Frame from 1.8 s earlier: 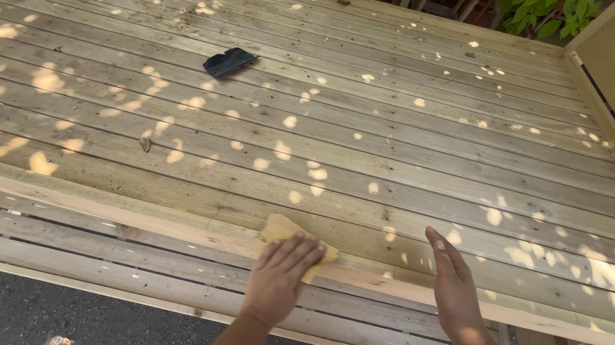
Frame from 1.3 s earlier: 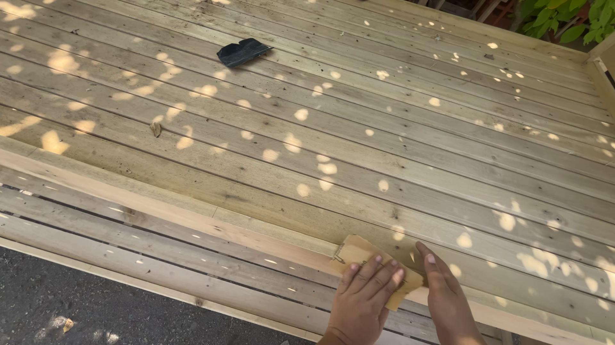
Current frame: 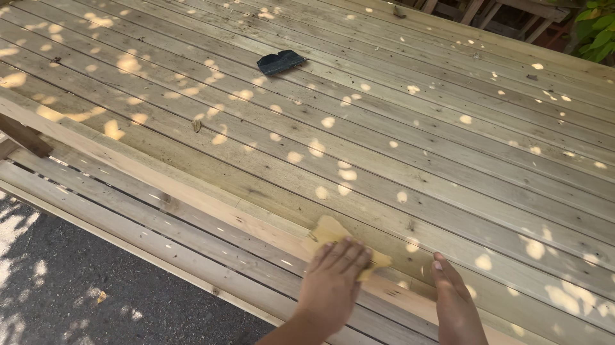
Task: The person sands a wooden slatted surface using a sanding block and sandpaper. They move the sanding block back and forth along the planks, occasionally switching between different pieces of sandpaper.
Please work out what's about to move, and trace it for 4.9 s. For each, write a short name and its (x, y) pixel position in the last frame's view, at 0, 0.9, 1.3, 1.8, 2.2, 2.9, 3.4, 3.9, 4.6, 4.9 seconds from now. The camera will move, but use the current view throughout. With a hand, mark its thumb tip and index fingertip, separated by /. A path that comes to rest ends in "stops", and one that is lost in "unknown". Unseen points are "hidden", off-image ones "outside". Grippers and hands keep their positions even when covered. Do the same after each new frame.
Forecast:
folded tan and black sandpaper sheet: (341, 245) (138, 151) (150, 160) (366, 267) (390, 265) (197, 180) (127, 150) (138, 150) (63, 123) (188, 180)
left hand: (361, 276)/(368, 247) (125, 149)/(119, 153) (195, 200)/(193, 195) (411, 301)/(410, 301) (420, 309)/(417, 310) (173, 176)/(184, 178) (133, 173)/(152, 153) (148, 177)/(170, 158) (78, 128)/(90, 114) (208, 194)/(218, 173)
right hand: (439, 261)/(436, 256) (327, 231)/(343, 216) (310, 251)/(327, 233) (448, 314)/(452, 276) (477, 327)/(487, 298) (265, 191)/(277, 182) (312, 202)/(327, 195) (314, 207)/(337, 200) (311, 205)/(331, 195) (351, 207)/(360, 207)

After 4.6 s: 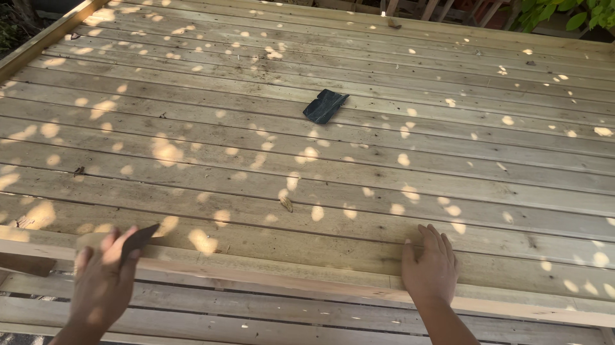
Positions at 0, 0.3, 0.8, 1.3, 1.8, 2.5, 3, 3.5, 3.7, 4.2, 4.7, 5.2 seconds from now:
folded tan and black sandpaper sheet: (120, 242) (290, 261) (178, 248) (191, 261) (219, 266) (396, 269) (286, 254) (181, 239) (96, 228) (274, 247) (337, 261) (427, 275)
left hand: (141, 243)/(142, 220) (319, 270)/(316, 243) (194, 246)/(200, 230) (215, 263)/(215, 244) (234, 263)/(235, 243) (419, 295)/(421, 266) (313, 255)/(308, 236) (196, 241)/(203, 232) (113, 221)/(96, 210) (297, 248)/(290, 229) (350, 260)/(319, 256) (438, 273)/(413, 260)
right hand: (409, 243)/(421, 226) (462, 238)/(456, 230) (436, 234)/(430, 222) (423, 237)/(425, 221) (421, 240)/(423, 222) (444, 227)/(431, 220) (440, 225)/(429, 221) (430, 229)/(428, 219) (432, 231)/(431, 218) (379, 208)/(368, 197) (399, 260)/(371, 245) (433, 241)/(398, 240)

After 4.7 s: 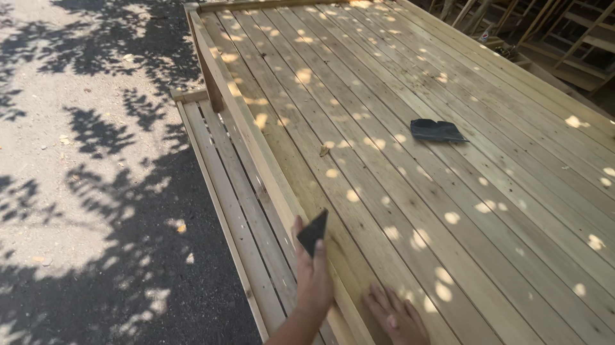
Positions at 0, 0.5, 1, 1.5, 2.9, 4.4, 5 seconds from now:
folded tan and black sandpaper sheet: (312, 233) (365, 342) outside (361, 310) (312, 261) (319, 257) (254, 144)
left hand: (318, 238)/(307, 219) outside/(370, 318) outside/(386, 331) (373, 329)/(363, 300) (319, 266)/(322, 252) (334, 284)/(342, 259) (258, 159)/(270, 144)
right hand: (366, 316)/(363, 284) (393, 304)/(372, 279) (395, 295)/(377, 271) (399, 295)/(376, 273) (367, 296)/(368, 269) (359, 300)/(365, 271) (328, 249)/(347, 223)

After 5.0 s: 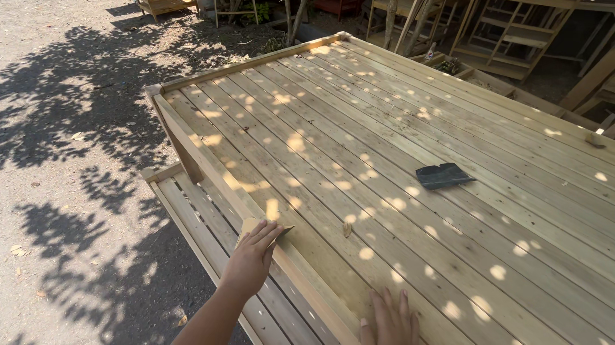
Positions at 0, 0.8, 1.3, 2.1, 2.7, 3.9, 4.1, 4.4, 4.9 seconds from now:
folded tan and black sandpaper sheet: (264, 231) (364, 315) (226, 167) (267, 225) (298, 271) (260, 241) (257, 233) (261, 240) (262, 248)
left hand: (272, 246)/(281, 226) outside/(407, 343) (233, 170)/(242, 164) (271, 230)/(269, 214) (304, 273)/(307, 255) (267, 240)/(264, 228) (262, 233)/(272, 228) (267, 239)/(279, 239) (268, 245)/(285, 251)
right hand: (366, 320)/(377, 284) (423, 325)/(425, 297) (403, 314)/(426, 306) (359, 290)/(381, 274) (338, 269)/(355, 251) (339, 270)/(356, 249) stops

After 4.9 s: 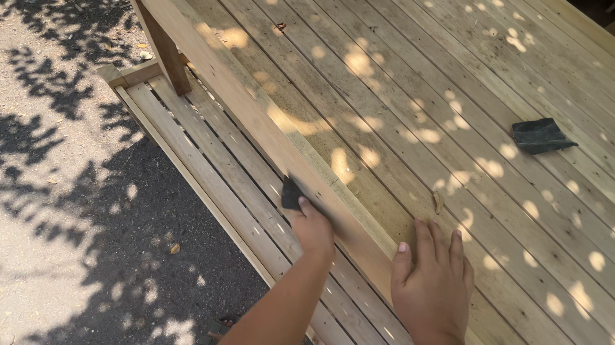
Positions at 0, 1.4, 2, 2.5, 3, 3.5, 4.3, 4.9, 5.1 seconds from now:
folded tan and black sandpaper sheet: (290, 196) (299, 209) (327, 254) outside (332, 264) (269, 187) (352, 290) (315, 241) (387, 334)
left hand: (300, 194)/(316, 199) (292, 189)/(302, 196) (319, 246)/(328, 246) outside (322, 253)/(331, 258) (261, 173)/(268, 181) (345, 279)/(353, 287) (307, 227)/(317, 232) (380, 321)/(393, 322)
right hand: (404, 247)/(423, 220) (295, 258)/(295, 251) (333, 262)/(330, 248) outside (335, 272)/(337, 264) (278, 198)/(284, 188) (364, 305)/(362, 296) (326, 258)/(325, 250) outside/(397, 341)

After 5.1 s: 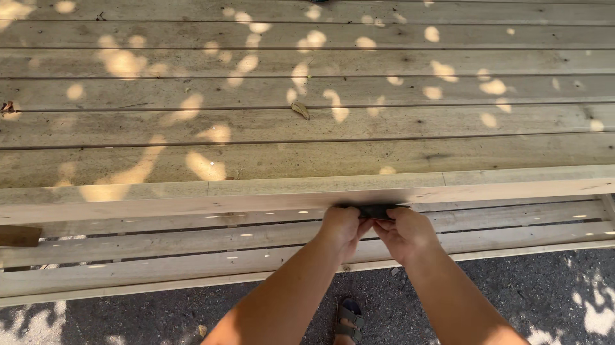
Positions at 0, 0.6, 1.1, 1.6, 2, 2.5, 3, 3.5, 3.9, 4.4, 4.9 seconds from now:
folded tan and black sandpaper sheet: (373, 211) (209, 217) (323, 215) (324, 215) (185, 221) (405, 205) (200, 207) (423, 202) (280, 202) outside outside
left hand: (360, 210)/(368, 201) (190, 212)/(205, 210) (309, 214)/(319, 209) (307, 213)/(318, 212) (167, 219)/(178, 216) (386, 207)/(391, 198) (176, 201)/(191, 204) (401, 199)/(406, 195) (259, 202)/(270, 199) outside (11, 186)/(14, 165)
right hand: (391, 209)/(383, 207) (224, 215)/(221, 214) (345, 214)/(336, 214) (342, 213)/(333, 213) (206, 221)/(201, 216) (427, 200)/(413, 202) (227, 204)/(218, 203) (448, 198)/(430, 200) (307, 198)/(292, 198) (110, 208)/(120, 195) (255, 126)/(242, 124)

